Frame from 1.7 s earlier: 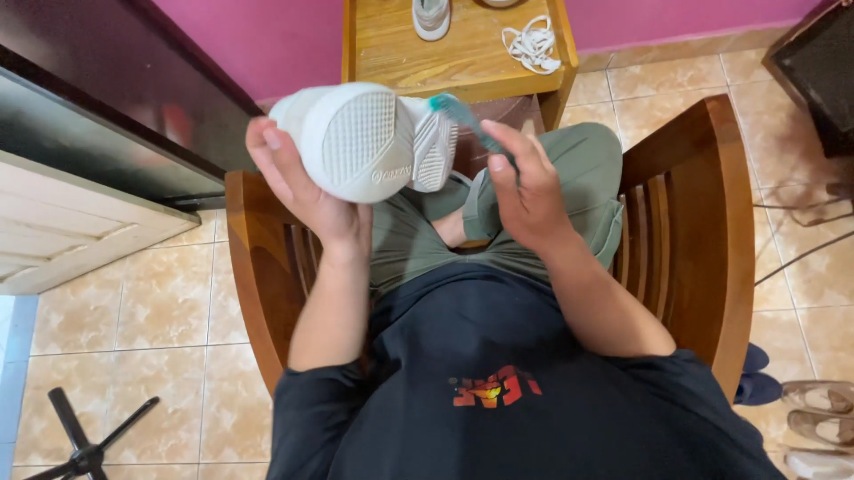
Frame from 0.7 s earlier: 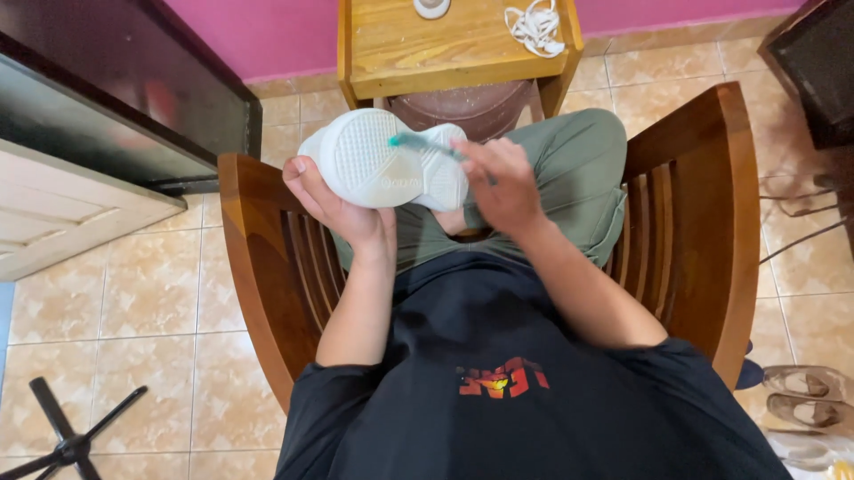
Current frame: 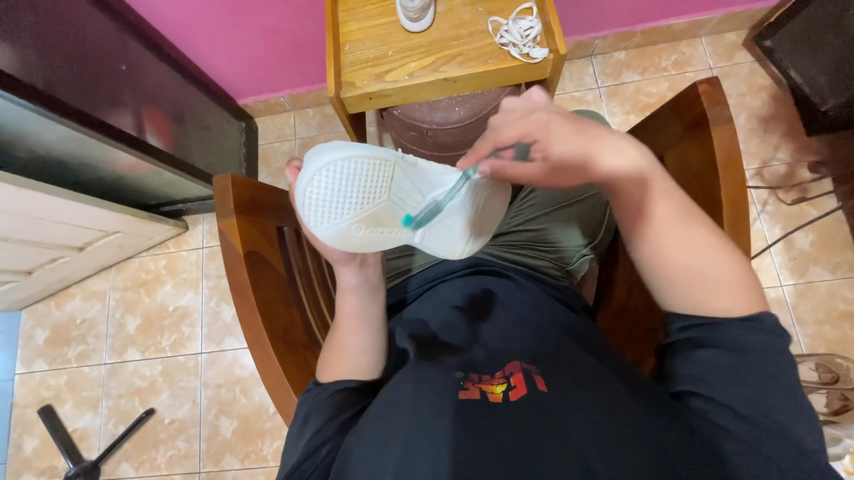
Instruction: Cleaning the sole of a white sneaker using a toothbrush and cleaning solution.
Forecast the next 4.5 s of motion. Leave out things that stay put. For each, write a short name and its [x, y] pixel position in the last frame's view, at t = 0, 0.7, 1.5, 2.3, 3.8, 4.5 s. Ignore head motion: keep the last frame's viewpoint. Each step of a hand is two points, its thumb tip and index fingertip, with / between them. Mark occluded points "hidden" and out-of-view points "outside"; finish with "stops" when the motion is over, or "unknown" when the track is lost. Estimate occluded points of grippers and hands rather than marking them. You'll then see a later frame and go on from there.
white sneaker: [398, 200] [408, 205] [402, 130] [416, 138] [443, 200] [444, 205]
teal toothbrush: [460, 184] [465, 155] [454, 126] [477, 131] [509, 177] [501, 177]
left hand: [292, 166]/[316, 170] [311, 171]/[334, 169] [309, 77]/[330, 69] [400, 164]/[388, 110] [437, 238]/[414, 172] [442, 242]/[419, 174]
right hand: [479, 172]/[464, 173] [491, 143]/[475, 137] [453, 181]/[445, 155] [450, 193]/[464, 172] [533, 184]/[518, 174] [530, 182]/[517, 171]

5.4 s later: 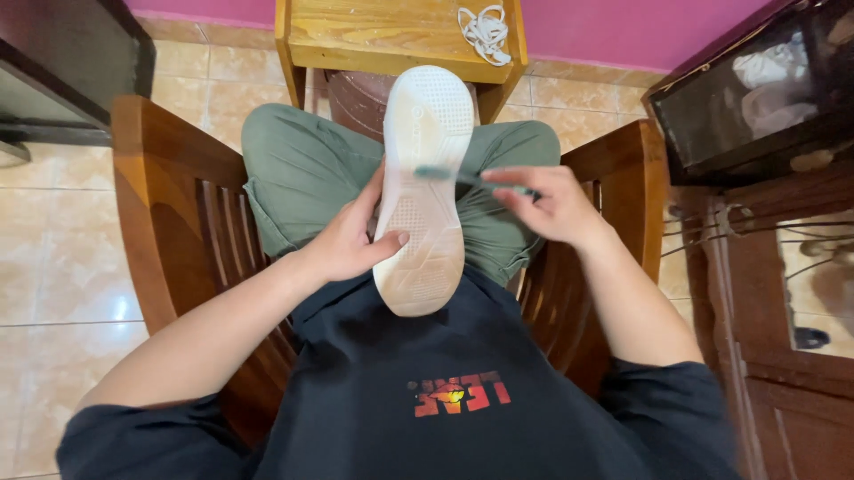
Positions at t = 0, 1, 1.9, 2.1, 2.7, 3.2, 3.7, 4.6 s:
white sneaker: [423, 189] [410, 183] [408, 179] [410, 181] [410, 180] [410, 184] [409, 182] [419, 182]
teal toothbrush: [475, 180] [483, 176] [473, 192] [491, 159] [476, 182] [472, 197] [479, 190] [485, 183]
right hand: [499, 191]/[487, 179] [505, 193]/[496, 177] [492, 201]/[479, 189] [510, 176]/[498, 160] [503, 197]/[489, 182] [496, 208]/[481, 193] [498, 202]/[482, 189] [514, 188]/[500, 175]

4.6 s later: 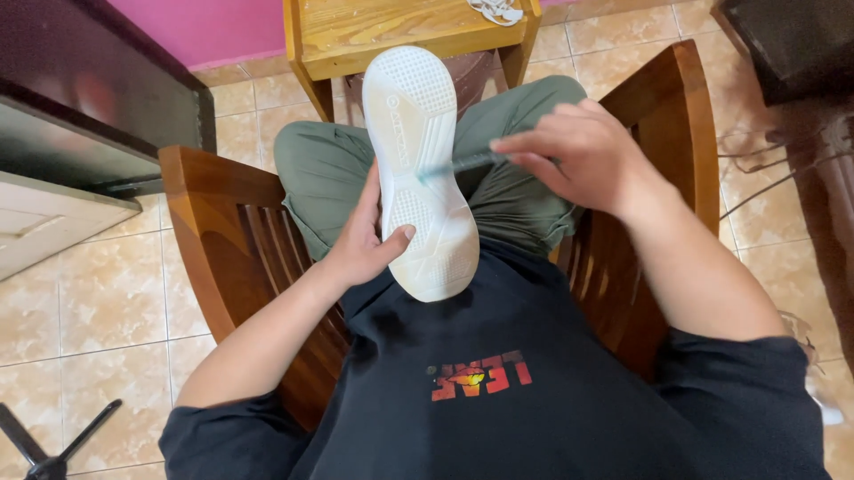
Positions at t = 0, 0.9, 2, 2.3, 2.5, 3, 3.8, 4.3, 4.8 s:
teal toothbrush: [483, 160] [497, 197] [478, 221] [478, 230] [481, 193] [472, 207] [493, 212] [467, 227] [471, 190]
left hand: [413, 222]/[381, 143] [411, 229]/[382, 146] [408, 223]/[381, 146] [403, 219]/[374, 144] [399, 214]/[371, 142] [401, 214]/[371, 144] stops
right hand: [514, 159]/[497, 148] [521, 196]/[506, 191] [503, 215]/[489, 213] [498, 221]/[479, 220] [506, 195]/[493, 189] [491, 200]/[483, 196] [506, 207]/[513, 200] [474, 231]/[490, 208] [475, 188]/[495, 165]

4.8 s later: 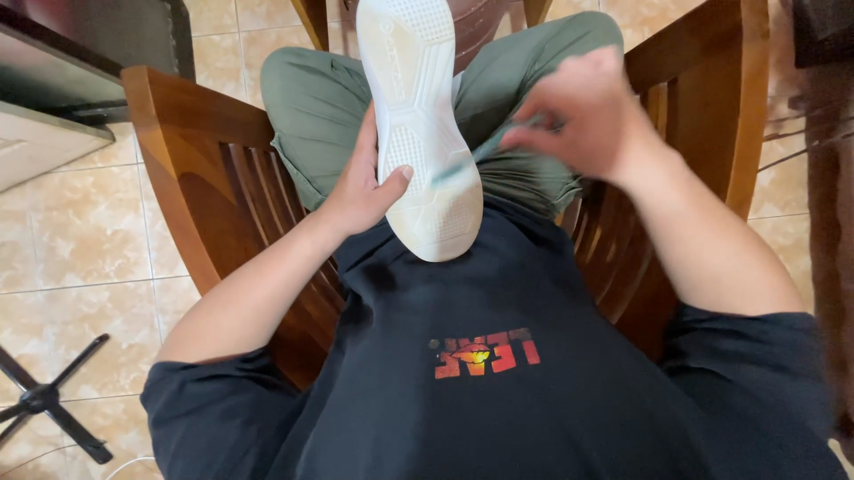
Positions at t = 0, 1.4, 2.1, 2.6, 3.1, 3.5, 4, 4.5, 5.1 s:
white sneaker: [418, 123] [418, 125] [429, 135] [437, 93] [381, 124] [375, 127] [381, 125] [384, 127] [389, 136]
teal toothbrush: [490, 148] [455, 184] [494, 168] [582, 109] [491, 163] [471, 113] [464, 132] [485, 57] [483, 7]
left hand: [409, 163]/[379, 86] [412, 157]/[369, 98] [402, 205]/[423, 119] [338, 123]/[309, 96] [292, 93]/[283, 72] [338, 109]/[289, 38] [358, 118]/[289, 33] stops
right hand: [495, 145]/[520, 120] [472, 185]/[490, 173] [495, 151]/[481, 97] [531, 101]/[558, 38] [467, 187]/[468, 156] [505, 134]/[498, 119] [497, 123]/[485, 121] [512, 48]/[515, 45] outside

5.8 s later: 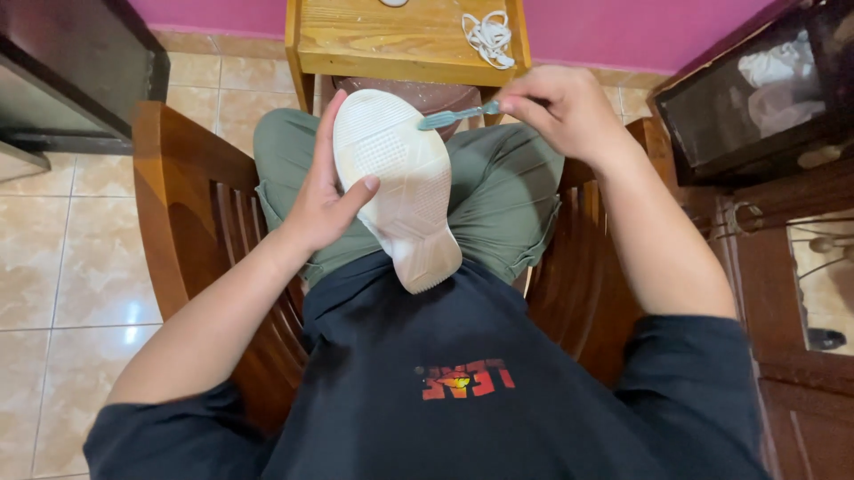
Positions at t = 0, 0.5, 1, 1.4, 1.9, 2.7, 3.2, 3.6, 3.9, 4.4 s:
white sneaker: [400, 187] [397, 187] [403, 190] [405, 192] [402, 188] [376, 183] [374, 184] [371, 182] [369, 179] [376, 186]
teal toothbrush: [480, 109] [448, 134] [435, 124] [446, 117] [487, 81] [440, 203] stops
left hand: [378, 174]/[341, 96] [386, 183]/[336, 97] [402, 199]/[347, 97] [403, 199]/[351, 98] [397, 196]/[342, 95] [367, 165]/[298, 89] [355, 164]/[288, 94] [354, 161]/[286, 94] [351, 159]/[282, 93] [361, 164]/[291, 93]
right hand: [498, 106]/[497, 101] [472, 132]/[470, 129] [458, 118]/[474, 112] [469, 115]/[483, 111] [507, 79]/[521, 85] [424, 269]/[448, 225] [423, 277]/[447, 227] [427, 262]/[447, 230] stops

